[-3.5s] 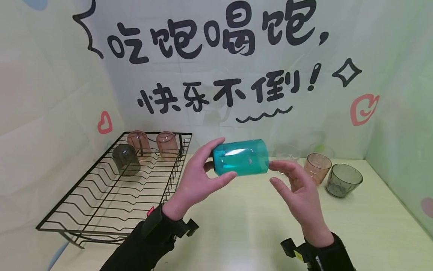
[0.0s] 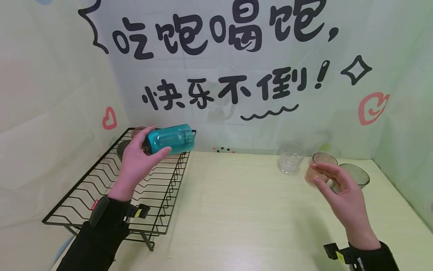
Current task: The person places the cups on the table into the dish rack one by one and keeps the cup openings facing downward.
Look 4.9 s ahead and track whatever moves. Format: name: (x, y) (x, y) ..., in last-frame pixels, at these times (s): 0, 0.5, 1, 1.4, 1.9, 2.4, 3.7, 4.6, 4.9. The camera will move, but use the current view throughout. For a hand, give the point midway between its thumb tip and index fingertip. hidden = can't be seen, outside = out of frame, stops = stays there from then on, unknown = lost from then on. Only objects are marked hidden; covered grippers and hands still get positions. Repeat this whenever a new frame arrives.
teal translucent cup: (171, 141) (165, 141) (160, 143) (157, 145) (159, 151) (161, 153) (166, 156) stops
left hand: (161, 136) (156, 136) (153, 139) (150, 141) (153, 146) (155, 148) (161, 151) (166, 151) (166, 151)
right hand: (308, 171) (312, 172) (318, 172) (320, 173) (319, 176) (316, 178) (310, 188) stops

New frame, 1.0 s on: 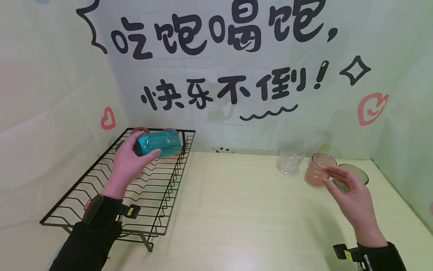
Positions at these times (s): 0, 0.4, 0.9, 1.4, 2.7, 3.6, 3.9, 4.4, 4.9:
teal translucent cup: (159, 144) (156, 146) (158, 151) (161, 153) (166, 156) (169, 158) stops
left hand: (152, 139) (149, 141) (152, 146) (154, 148) (160, 151) (165, 151) (165, 151) stops
right hand: (317, 172) (320, 174) (319, 176) (315, 178) (309, 188) (309, 191) (309, 191) (310, 191) (313, 187)

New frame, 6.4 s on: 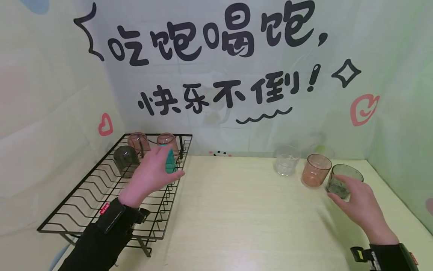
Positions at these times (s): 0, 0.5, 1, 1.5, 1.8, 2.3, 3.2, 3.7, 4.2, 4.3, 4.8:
smoky gray-green glass cup: (344, 180) (344, 180) (344, 180) (344, 180) (344, 180) (343, 181) (335, 187) (317, 190) (307, 190) (304, 190) (292, 190)
left hand: (177, 159) (180, 161) (181, 161) (185, 163) (190, 165) (193, 167) unknown
right hand: (325, 182) (327, 181) (328, 180) (327, 180) (325, 180) (330, 184) (325, 190) (313, 193) (304, 192) (301, 193) (290, 196)

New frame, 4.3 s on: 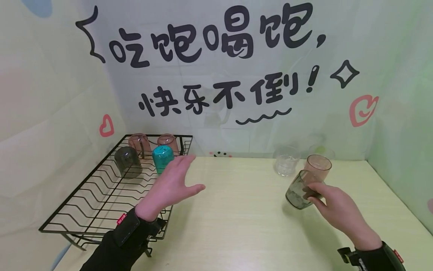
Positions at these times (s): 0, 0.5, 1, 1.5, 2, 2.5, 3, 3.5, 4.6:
smoky gray-green glass cup: (303, 190) (291, 189) (285, 189) (276, 186) (270, 180) (266, 176) (263, 171) (260, 168) (253, 167)
left hand: (197, 170) (198, 171) (198, 171) (203, 170) (212, 169) (216, 168) (225, 168) (231, 166) (239, 166)
right hand: (301, 193) (290, 196) (285, 194) (278, 190) (273, 186) (271, 182) (270, 178) (267, 177) (261, 177)

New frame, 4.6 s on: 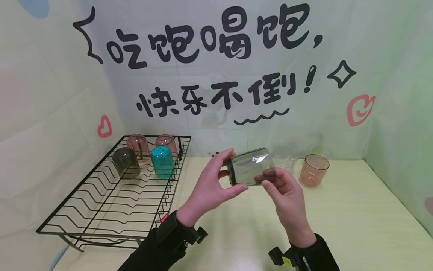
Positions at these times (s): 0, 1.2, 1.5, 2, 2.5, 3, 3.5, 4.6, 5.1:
smoky gray-green glass cup: (250, 167) (246, 167) (242, 166) (236, 165) (228, 164) (219, 162) (208, 162) (183, 161) (171, 161)
left hand: (237, 166) (234, 167) (230, 166) (224, 165) (217, 164) (207, 163) (197, 162) (175, 160) (163, 159)
right hand: (258, 177) (259, 174) (264, 173) (270, 173) (274, 173) (280, 173) (287, 174) (299, 171) (301, 173)

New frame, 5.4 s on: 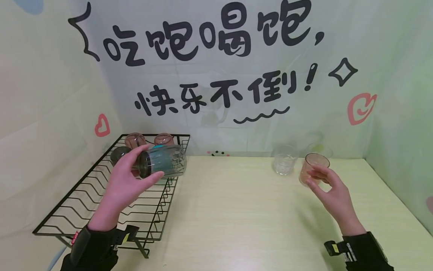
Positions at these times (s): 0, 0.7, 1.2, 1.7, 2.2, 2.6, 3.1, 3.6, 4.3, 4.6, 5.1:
smoky gray-green glass cup: (163, 162) (146, 166) (131, 170) (125, 176) (122, 183) (119, 186) (114, 186) stops
left hand: (157, 158) (142, 160) (129, 164) (121, 168) (122, 173) (121, 178) (116, 179) (114, 177) (115, 178) (115, 176) (115, 170)
right hand: (302, 173) (303, 174) (304, 175) (305, 175) (306, 175) (307, 176) (308, 172) (309, 166) (307, 164) (303, 166) (300, 168)

